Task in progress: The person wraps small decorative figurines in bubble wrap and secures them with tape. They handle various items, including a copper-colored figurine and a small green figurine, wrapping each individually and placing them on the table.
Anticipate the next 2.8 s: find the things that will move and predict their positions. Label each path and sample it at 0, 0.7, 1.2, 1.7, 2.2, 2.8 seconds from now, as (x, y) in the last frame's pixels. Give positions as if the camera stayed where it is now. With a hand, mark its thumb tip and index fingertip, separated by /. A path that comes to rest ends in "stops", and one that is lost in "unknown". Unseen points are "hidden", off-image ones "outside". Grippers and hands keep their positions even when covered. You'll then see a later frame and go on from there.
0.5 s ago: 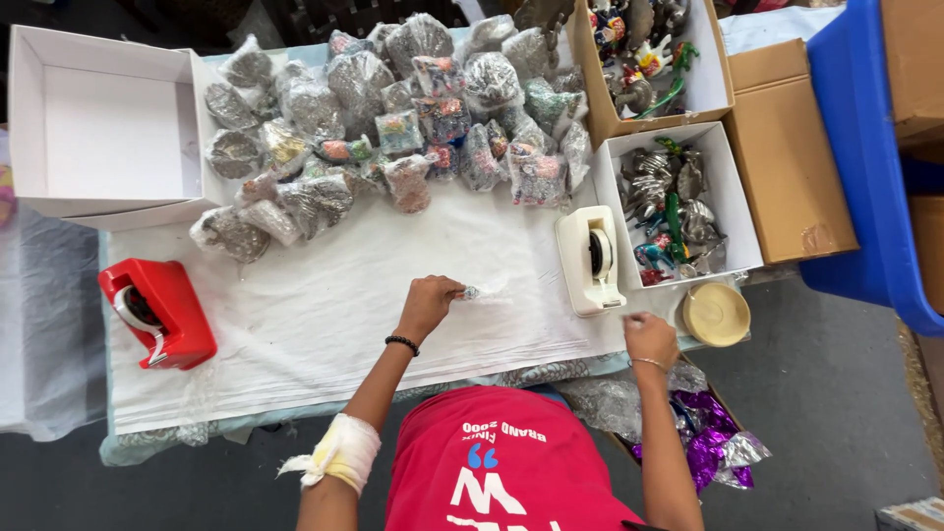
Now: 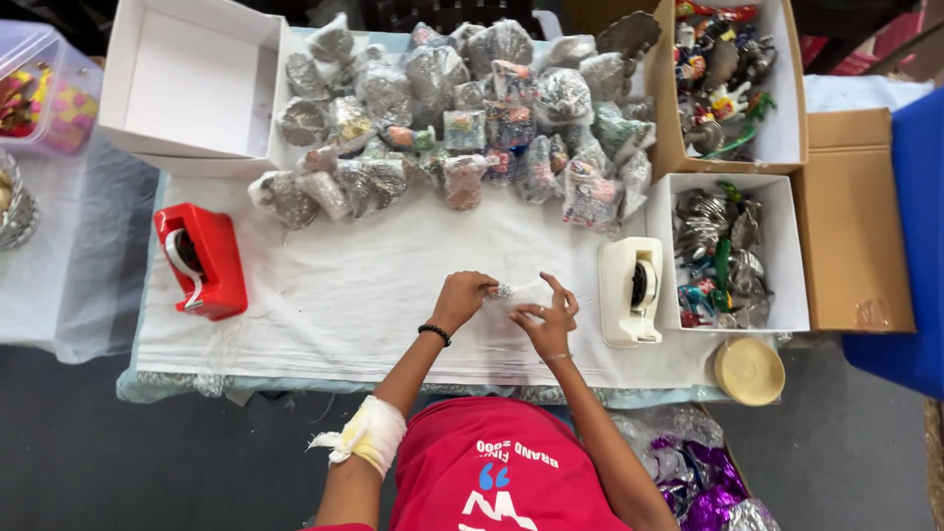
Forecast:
small figurine rolled in bubble wrap: (513, 292) (498, 289) (505, 294) (470, 281) (476, 281) (470, 263)
left hand: (493, 288)/(496, 283) (496, 295)/(500, 280) (497, 305)/(490, 275) (474, 342)/(479, 351) (453, 319)/(476, 296) (479, 284)/(464, 278)
right hand: (509, 316)/(516, 309) (502, 286)/(525, 261) (551, 272)/(544, 269) (534, 327)/(532, 309) (500, 317)/(485, 312) (488, 273)/(491, 264)

